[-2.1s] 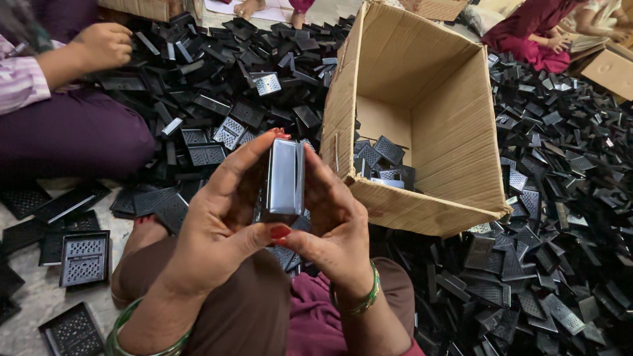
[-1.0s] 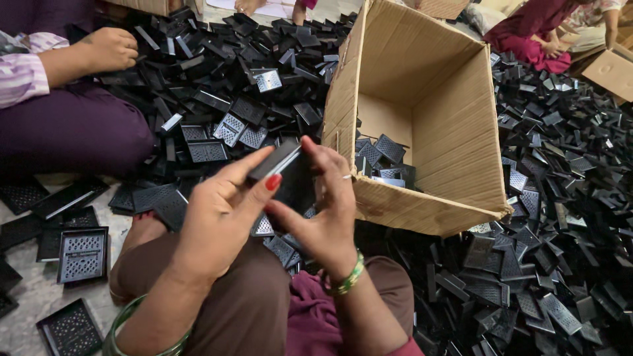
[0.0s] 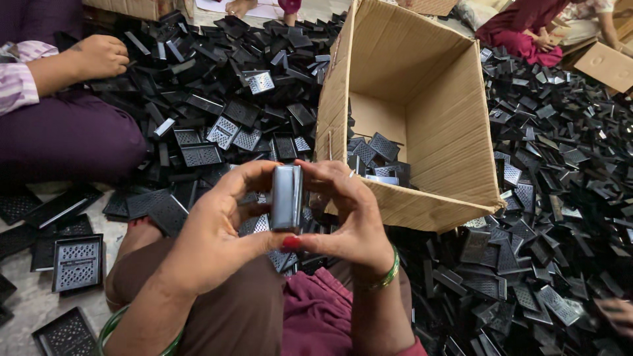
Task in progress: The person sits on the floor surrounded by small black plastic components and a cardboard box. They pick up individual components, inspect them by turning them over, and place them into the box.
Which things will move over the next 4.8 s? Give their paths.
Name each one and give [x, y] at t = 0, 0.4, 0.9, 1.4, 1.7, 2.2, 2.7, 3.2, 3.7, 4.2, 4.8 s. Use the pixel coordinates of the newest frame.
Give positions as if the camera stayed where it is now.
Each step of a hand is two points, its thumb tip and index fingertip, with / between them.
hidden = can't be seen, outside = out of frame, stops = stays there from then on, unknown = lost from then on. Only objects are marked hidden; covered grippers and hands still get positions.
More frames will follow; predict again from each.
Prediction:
black perforated plastic case: [287, 198] [290, 199] [292, 199] [286, 196] [278, 176] [271, 158] [253, 174] [227, 203] [352, 155] hidden hidden
left hand: [289, 237]/[278, 167] [290, 236]/[283, 166] [291, 238]/[283, 166] [286, 234]/[277, 161] [273, 198]/[270, 160] [261, 172]/[250, 160] [232, 160]/[226, 169] [173, 169]/[193, 183] [119, 159]/[168, 176] [38, 236]/[25, 249] [107, 282]/[49, 276]
right hand: [296, 244]/[304, 167] [303, 247]/[312, 170] [302, 245]/[309, 166] [294, 242]/[305, 165] [269, 211]/[306, 145] [299, 151]/[291, 154] [277, 181]/[267, 161] [241, 215]/[250, 201] [362, 164]/[369, 152] [391, 157]/[400, 154] [244, 250]/[254, 215]

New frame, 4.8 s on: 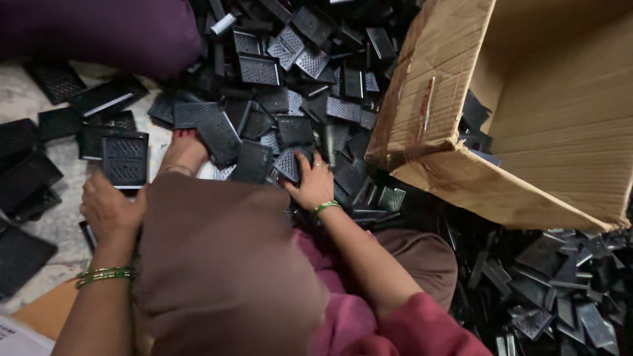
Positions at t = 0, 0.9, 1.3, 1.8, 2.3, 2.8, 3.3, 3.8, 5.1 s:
black plastic case tray: hidden [62, 125] [83, 118] [162, 76] [261, 158] [254, 180] [321, 112] [325, 115] [326, 137]
black perforated plastic lid: hidden hidden hidden hidden [276, 127] [248, 116] [328, 162] [358, 169] [335, 149]
left hand: [149, 184]/[94, 165] [14, 147]/[35, 133] [40, 89]/[83, 77] [186, 36]/[175, 46] [275, 178]/[255, 146] [266, 203]/[252, 163] [319, 135]/[312, 108] [321, 137]/[322, 105] [322, 169]/[329, 119]
right hand: [283, 185]/[300, 152] [329, 172]/[340, 171] [310, 223]/[306, 181] [302, 231]/[292, 194] [284, 152]/[288, 109] [250, 138]/[260, 104] [325, 191]/[328, 142] [367, 211]/[345, 164] [330, 186]/[338, 133]

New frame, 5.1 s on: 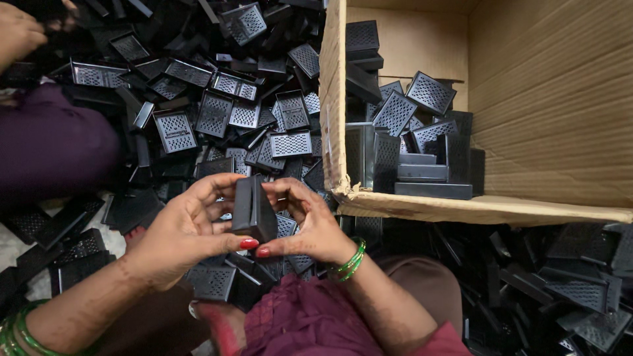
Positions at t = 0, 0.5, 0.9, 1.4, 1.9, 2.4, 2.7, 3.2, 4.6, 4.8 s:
black plastic case tray: [243, 206] [253, 188] [247, 205] [277, 197] hidden hidden hidden hidden hidden hidden
black perforated plastic lid: [263, 211] [268, 198] [252, 211] [279, 212] hidden hidden hidden hidden hidden hidden
black plastic case tray: hidden hidden hidden hidden hidden hidden hidden hidden [224, 208] [215, 194]
black perforated plastic lid: hidden hidden hidden hidden [263, 230] [268, 223] [215, 208] hidden [251, 290] [273, 245]
left hand: [243, 245]/[246, 181] [250, 219]/[256, 179] [222, 200]/[232, 179] [267, 251]/[262, 220] [239, 209]/[236, 183] [201, 187]/[201, 179] [187, 182]/[185, 174] [177, 184]/[175, 174] [207, 179]/[242, 198] [211, 191]/[225, 179]
right hand: [266, 255]/[265, 190] [253, 231]/[276, 172] [270, 220]/[265, 191] [303, 237]/[326, 198] [364, 195]/[378, 191] [268, 242]/[265, 201] [217, 231]/[219, 190] [171, 212]/[166, 205] [263, 318]/[221, 254] [282, 274]/[260, 203]

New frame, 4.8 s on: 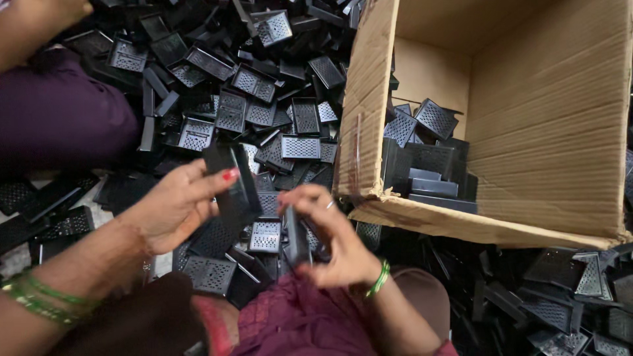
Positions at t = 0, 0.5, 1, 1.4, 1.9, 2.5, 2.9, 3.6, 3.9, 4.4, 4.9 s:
black plastic case tray: [232, 185] [268, 212] [269, 215] [271, 214] [274, 204] [284, 212] [273, 205] [467, 157] stops
black perforated plastic lid: [295, 237] [285, 203] [292, 206] [294, 210] [294, 205] [292, 214] [278, 208] hidden hidden hidden hidden
left hand: [232, 181]/[242, 171] [279, 255]/[272, 192] [288, 256]/[278, 190] [291, 256]/[281, 192] [291, 242]/[289, 186] [282, 194]/[272, 184] [271, 169]/[246, 187] [218, 157]/[217, 156] [211, 159]/[215, 159] [227, 183]/[207, 168] [287, 204]/[260, 173]
right hand: [298, 268]/[284, 197] [287, 238]/[285, 178] [293, 247]/[294, 181] [294, 249]/[294, 182] [302, 214]/[296, 176] [314, 196]/[300, 196] [282, 232]/[292, 199] [390, 195]/[427, 179] [184, 226]/[183, 191] [207, 205]/[213, 189] [272, 228]/[289, 205]

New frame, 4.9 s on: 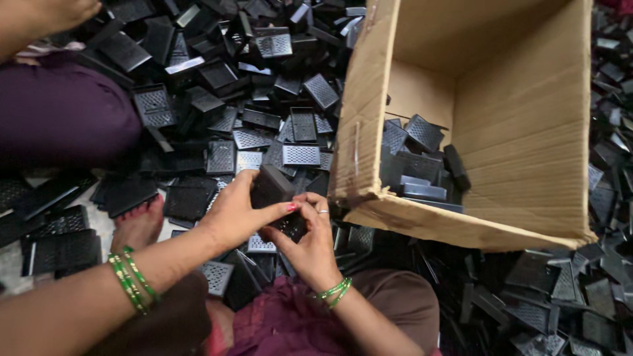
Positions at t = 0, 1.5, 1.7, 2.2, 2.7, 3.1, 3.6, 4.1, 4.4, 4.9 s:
black perforated plastic case: [276, 198] [264, 204] [266, 203] [272, 213] [318, 206] [490, 178] [452, 165] stops
black plastic case tray: hidden hidden hidden hidden hidden hidden hidden [253, 215] [271, 228] [243, 198]
left hand: [287, 206]/[260, 177] [276, 211]/[275, 183] [276, 207]/[277, 187] [275, 206]/[275, 203] [289, 232]/[287, 205] [271, 209]/[266, 194] [254, 188]/[257, 183] [254, 184]/[259, 194] [277, 187]/[289, 224] [248, 170]/[256, 189]
right hand: [271, 229]/[289, 207] [294, 222]/[290, 185] [276, 223]/[289, 182] [299, 206]/[293, 211] [340, 223]/[364, 201] [477, 203]/[541, 209] [223, 235]/[227, 228] [278, 193]/[276, 182] [302, 207]/[304, 190] [288, 234]/[294, 209]

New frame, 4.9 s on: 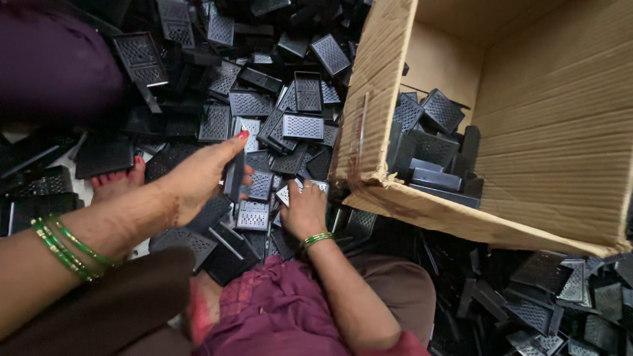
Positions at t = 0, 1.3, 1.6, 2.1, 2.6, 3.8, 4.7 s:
black plastic case tray: [234, 170] hidden hidden [246, 199] [247, 199] [267, 199] [270, 178]
black perforated plastic lid: hidden [262, 251] [274, 236] [290, 196] [268, 193] [289, 200] [282, 194]
left hand: [241, 140]/[250, 160] [235, 234]/[263, 223] [237, 237]/[247, 229] [250, 226]/[265, 183] [251, 244]/[262, 179] [273, 245]/[282, 176] [263, 207]/[272, 171]
right hand: [285, 208]/[293, 183] [269, 273]/[263, 235] [278, 257]/[264, 215] [285, 228]/[292, 169] [264, 231]/[273, 161] [283, 245]/[289, 170] [266, 215]/[282, 167]

